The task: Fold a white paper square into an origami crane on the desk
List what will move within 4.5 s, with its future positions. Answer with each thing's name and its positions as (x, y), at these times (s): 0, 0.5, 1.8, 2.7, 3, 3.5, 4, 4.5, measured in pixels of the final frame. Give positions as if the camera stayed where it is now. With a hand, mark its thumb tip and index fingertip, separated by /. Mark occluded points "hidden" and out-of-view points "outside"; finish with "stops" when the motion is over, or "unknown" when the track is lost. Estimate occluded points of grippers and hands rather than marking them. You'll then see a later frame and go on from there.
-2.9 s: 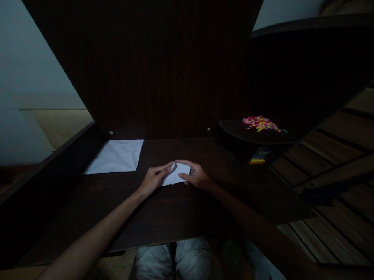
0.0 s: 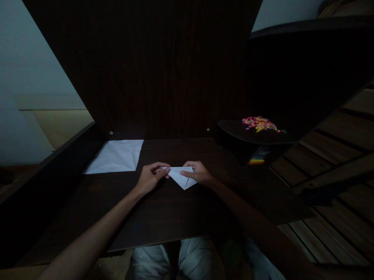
folded white origami paper: (182, 176) (181, 176) (180, 163) (177, 177) (175, 171) (174, 173) (173, 169) (172, 170)
left hand: (171, 170)/(170, 167) (170, 171)/(168, 166) (164, 163)/(163, 160) (176, 181)/(173, 183) (174, 176)/(173, 176) (174, 173)/(174, 175) (174, 171)/(173, 171) (175, 171)/(174, 169)
right hand: (180, 174)/(182, 172) (180, 173)/(181, 172) (183, 165)/(184, 160) (179, 173)/(179, 169) (179, 171)/(182, 168) (178, 173)/(180, 169) (178, 170)/(185, 165) (179, 167)/(185, 161)

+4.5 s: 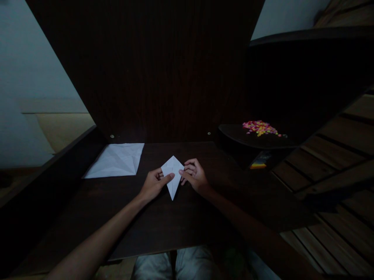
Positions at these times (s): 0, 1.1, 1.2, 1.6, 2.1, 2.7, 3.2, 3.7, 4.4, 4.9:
folded white origami paper: (173, 175) (176, 182) (176, 184) (177, 186) (176, 183) (178, 184) (178, 184) (178, 183) stops
left hand: (176, 176)/(175, 173) (177, 178)/(177, 176) (176, 177)/(177, 175) (174, 178)/(176, 170) (175, 177)/(173, 164) (174, 176)/(178, 177) (173, 174)/(178, 178) (171, 170)/(177, 180) (175, 177)/(176, 174) (175, 177)/(175, 170)
right hand: (180, 172)/(186, 166) (180, 176)/(179, 170) (180, 176)/(179, 173) (182, 175)/(179, 175) (180, 176)/(180, 169) (183, 171)/(183, 166) (183, 171)/(183, 167) (178, 183)/(180, 168) (181, 173)/(182, 171) (180, 178)/(180, 169)

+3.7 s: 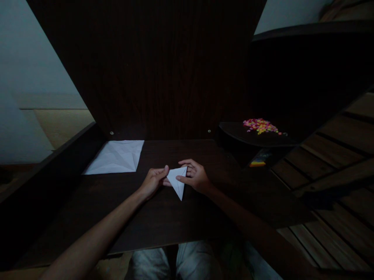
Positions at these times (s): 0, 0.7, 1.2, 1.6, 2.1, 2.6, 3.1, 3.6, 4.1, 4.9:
left hand: (170, 167)/(176, 177) (175, 174)/(176, 171) (175, 174)/(174, 167) (175, 174)/(173, 165) (174, 174)/(174, 169) (174, 172)/(173, 170) (175, 174)/(174, 167) (175, 173)/(176, 173) (173, 170)/(175, 171) (172, 175)/(173, 169)
right hand: (177, 180)/(179, 165) (181, 170)/(182, 168) (179, 175)/(179, 166) (179, 174)/(179, 168) (179, 172)/(179, 169) (180, 170)/(180, 169) (181, 171)/(182, 161) (182, 168)/(180, 166) (185, 174)/(181, 171) (188, 166)/(187, 166)

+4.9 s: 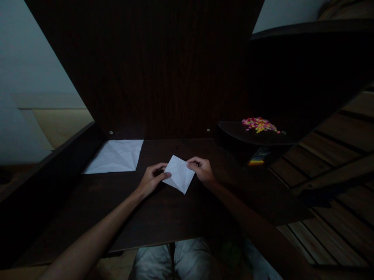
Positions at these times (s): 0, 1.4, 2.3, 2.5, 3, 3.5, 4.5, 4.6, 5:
left hand: (171, 174)/(172, 168) (170, 185)/(172, 174) (168, 181)/(169, 170) (167, 179)/(168, 172) (165, 175)/(169, 174) (165, 177)/(170, 166) (168, 172)/(168, 162) stops
right hand: (187, 165)/(186, 165) (185, 187)/(179, 172) (183, 181)/(180, 172) (184, 179)/(181, 172) (185, 183)/(184, 175) (184, 178)/(182, 173) (182, 169)/(181, 169) (182, 169)/(182, 170) (182, 166)/(184, 170)

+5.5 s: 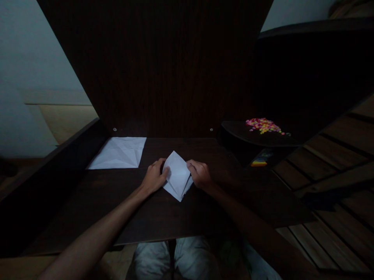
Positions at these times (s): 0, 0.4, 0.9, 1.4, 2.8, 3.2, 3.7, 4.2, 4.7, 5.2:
folded white origami paper: (178, 177) (175, 178) (174, 176) (176, 178) (185, 185) (186, 188) (186, 191) (186, 194) (186, 201) (186, 199)
left hand: (168, 167)/(169, 162) (166, 167)/(167, 162) (167, 166)/(163, 165) (168, 165)/(170, 163) (176, 171)/(178, 171) (176, 170)/(180, 172) (179, 174)/(182, 172) (180, 175)/(182, 175) (181, 177)/(179, 182) (180, 176)/(179, 180)
right hand: (188, 165)/(185, 167) (188, 169)/(183, 165) (183, 171)/(180, 170) (185, 171)/(177, 168) (183, 169)/(184, 167) (182, 169)/(184, 170) (182, 169)/(184, 171) (181, 169)/(182, 173) (181, 172)/(181, 172) (183, 166)/(182, 170)

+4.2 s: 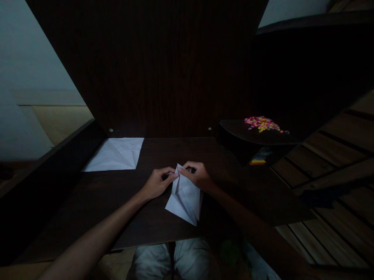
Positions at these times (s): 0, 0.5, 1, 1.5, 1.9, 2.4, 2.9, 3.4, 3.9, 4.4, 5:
folded white origami paper: (185, 195) (185, 202) (184, 200) (177, 191) (177, 195) (171, 202) (171, 203) (174, 205) (172, 206) (169, 205) (175, 199)
left hand: (178, 175)/(180, 176) (179, 178)/(177, 182) (178, 177)/(177, 180) (172, 168)/(172, 171) (173, 170)/(174, 172) (173, 169)/(173, 170) (172, 168)/(173, 172) (174, 170)/(173, 172) (174, 170)/(172, 173) (172, 168)/(173, 173) (174, 170)/(174, 171)
right hand: (179, 170)/(180, 174) (179, 173)/(179, 173) (181, 167)/(180, 171) (181, 167)/(179, 169) (178, 171)/(178, 172) (176, 175)/(177, 178) (175, 176)/(177, 179) (176, 176)/(179, 179) (175, 179)/(178, 182) (176, 179)/(178, 181) (177, 172)/(178, 175)

